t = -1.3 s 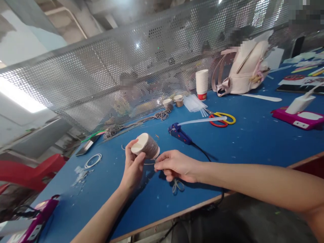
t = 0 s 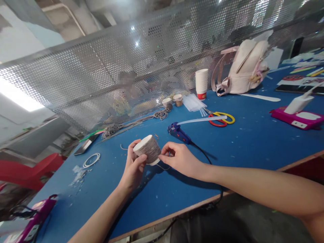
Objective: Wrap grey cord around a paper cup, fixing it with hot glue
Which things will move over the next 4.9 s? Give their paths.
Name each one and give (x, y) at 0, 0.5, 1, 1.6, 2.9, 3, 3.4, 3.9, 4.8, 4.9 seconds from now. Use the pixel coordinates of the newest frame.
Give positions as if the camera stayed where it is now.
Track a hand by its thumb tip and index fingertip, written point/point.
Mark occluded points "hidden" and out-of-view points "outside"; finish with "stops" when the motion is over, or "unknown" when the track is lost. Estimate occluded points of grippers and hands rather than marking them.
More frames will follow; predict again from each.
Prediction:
left hand: (146, 154)/(140, 142) (144, 155)/(140, 141) (153, 156)/(143, 143) (152, 156)/(145, 144) (159, 159)/(150, 144) (159, 158)/(150, 144) (160, 159)/(150, 147) (159, 159)/(147, 147) (157, 160)/(146, 140) (156, 160)/(146, 138)
right hand: (160, 158)/(163, 158) (159, 158)/(163, 159) (158, 160)/(161, 162) (162, 159)/(159, 160) (164, 154)/(163, 156) (164, 154)/(164, 155) (163, 157)/(164, 158) (163, 158)/(165, 159) (160, 158)/(159, 146) (160, 159)/(159, 146)

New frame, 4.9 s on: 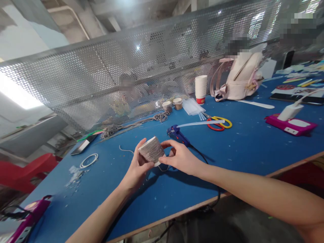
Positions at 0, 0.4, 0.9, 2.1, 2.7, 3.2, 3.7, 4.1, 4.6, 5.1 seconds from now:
cord-wrapped paper cup: (152, 151) (153, 149) (152, 148) (149, 145) (147, 146) (150, 142) stops
blue hot glue gun: (177, 134) (177, 134) (177, 134) (177, 133) (173, 140) (172, 144) (171, 145) (170, 147) (171, 144) (173, 141)
grey cord: (163, 169) (162, 169) (160, 168) (171, 169) (171, 171) (170, 169) stops
left hand: (155, 162)/(146, 140) (155, 157)/(139, 137) (156, 157)/(144, 139) (150, 154)/(141, 140) (150, 151)/(140, 143) (155, 147)/(145, 142) stops
right hand: (160, 161)/(159, 148) (159, 160)/(161, 148) (162, 155)/(162, 150) (178, 141)/(177, 138) (176, 148)/(174, 145) (176, 151)/(175, 152) (176, 151)/(176, 152) (177, 153)/(175, 153) (176, 150)/(176, 151) (176, 147)/(180, 149)

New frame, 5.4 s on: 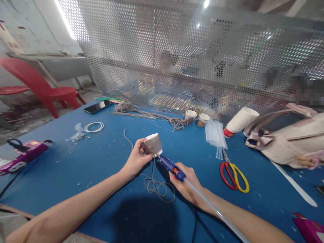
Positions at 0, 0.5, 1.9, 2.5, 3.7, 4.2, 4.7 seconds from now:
cord-wrapped paper cup: (153, 144) (152, 145) (152, 146) (154, 145) (141, 139) (146, 144) (149, 149)
blue hot glue gun: (172, 167) (175, 164) (179, 161) (172, 166) (183, 152) (181, 152) (181, 152)
grey cord: (157, 187) (157, 186) (157, 187) (156, 187) (154, 177) (148, 175) (150, 168)
left hand: (155, 154)/(148, 142) (154, 155)/(147, 142) (151, 156)/(147, 139) (155, 155)/(148, 142) (142, 150)/(135, 135) (145, 160)/(141, 144) (148, 163)/(146, 147)
right hand: (172, 172)/(172, 174) (174, 169)/(176, 173) (176, 167)/(182, 173) (171, 172)/(177, 177) (182, 160)/(187, 155) (143, 167)/(151, 152) (154, 167)/(153, 168)

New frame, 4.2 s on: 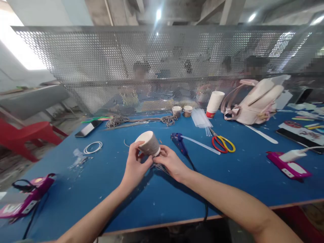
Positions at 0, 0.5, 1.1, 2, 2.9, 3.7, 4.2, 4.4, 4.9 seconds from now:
cord-wrapped paper cup: (149, 144) (152, 148) (153, 153) (153, 153) (153, 153) (153, 155) (155, 153) (157, 152) (159, 153)
grey cord: (159, 167) (159, 163) (159, 164) (161, 167) (163, 168) (173, 170) (172, 173) stops
left hand: (152, 156)/(144, 145) (155, 159)/(149, 147) (156, 163)/(149, 150) (154, 164)/(150, 152) (154, 163)/(150, 151) (152, 164)/(151, 151) (155, 164)/(151, 150) (148, 156)/(148, 150) (133, 141)/(132, 150)
right hand: (152, 162)/(155, 150) (161, 161)/(161, 162) (161, 160)/(160, 166) (162, 157)/(161, 164) (162, 156)/(163, 159) (163, 152)/(165, 156) (158, 164)/(159, 154) (162, 160)/(160, 156) (167, 162)/(162, 156)

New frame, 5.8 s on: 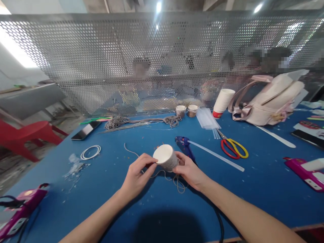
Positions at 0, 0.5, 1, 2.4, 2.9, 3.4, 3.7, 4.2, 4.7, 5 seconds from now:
cord-wrapped paper cup: (166, 157) (166, 156) (164, 157) (160, 157) (161, 159) (153, 166) (151, 157) (151, 153) (145, 150) (146, 152)
grey cord: (177, 182) (176, 181) (166, 176) (165, 175) (155, 174) (134, 153) (149, 176) (150, 176) (154, 164) (156, 167)
left hand: (155, 164)/(158, 164) (141, 153)/(145, 157) (143, 150)/(142, 158) unknown
right hand: (173, 172)/(169, 156) (172, 170)/(170, 153) (169, 172)/(168, 153) (165, 170)/(165, 152) (166, 174)/(166, 156) (160, 181)/(158, 159) (157, 169)/(155, 151) (152, 168)/(155, 151) (161, 169)/(156, 166) (159, 171)/(158, 172)

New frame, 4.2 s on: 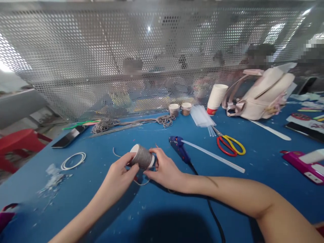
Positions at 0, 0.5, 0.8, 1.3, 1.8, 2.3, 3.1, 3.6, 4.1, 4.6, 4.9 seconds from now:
cord-wrapped paper cup: (142, 157) (136, 154) (137, 156) (141, 160) (142, 163) (141, 164) (137, 157) (135, 158) (139, 159) stops
blue hot glue gun: (179, 147) (179, 147) (179, 147) (179, 147) (179, 147) (179, 147) (179, 147) (179, 147) (179, 144) (175, 163) (171, 169)
grey cord: (142, 184) (146, 169) (149, 173) (160, 181) (169, 182) (166, 182) (151, 177) (168, 184) (169, 182) (166, 183) (164, 184)
left hand: (139, 164)/(141, 162) (131, 163)/(134, 157) (133, 167)/(136, 159) (139, 173)/(138, 163) (143, 176)/(141, 162) (144, 176)/(141, 164) (139, 169)/(132, 164) (139, 168)/(131, 166) (143, 169)/(133, 168) stops
right hand: (145, 174)/(147, 154) (154, 174)/(148, 172) (153, 176)/(150, 178) (151, 174)/(151, 175) (153, 166)/(153, 169) (153, 167)/(153, 168) (166, 198)/(155, 193) (197, 173)/(193, 173) (177, 151)/(178, 148) (172, 172)/(175, 172) (169, 176)/(172, 178)

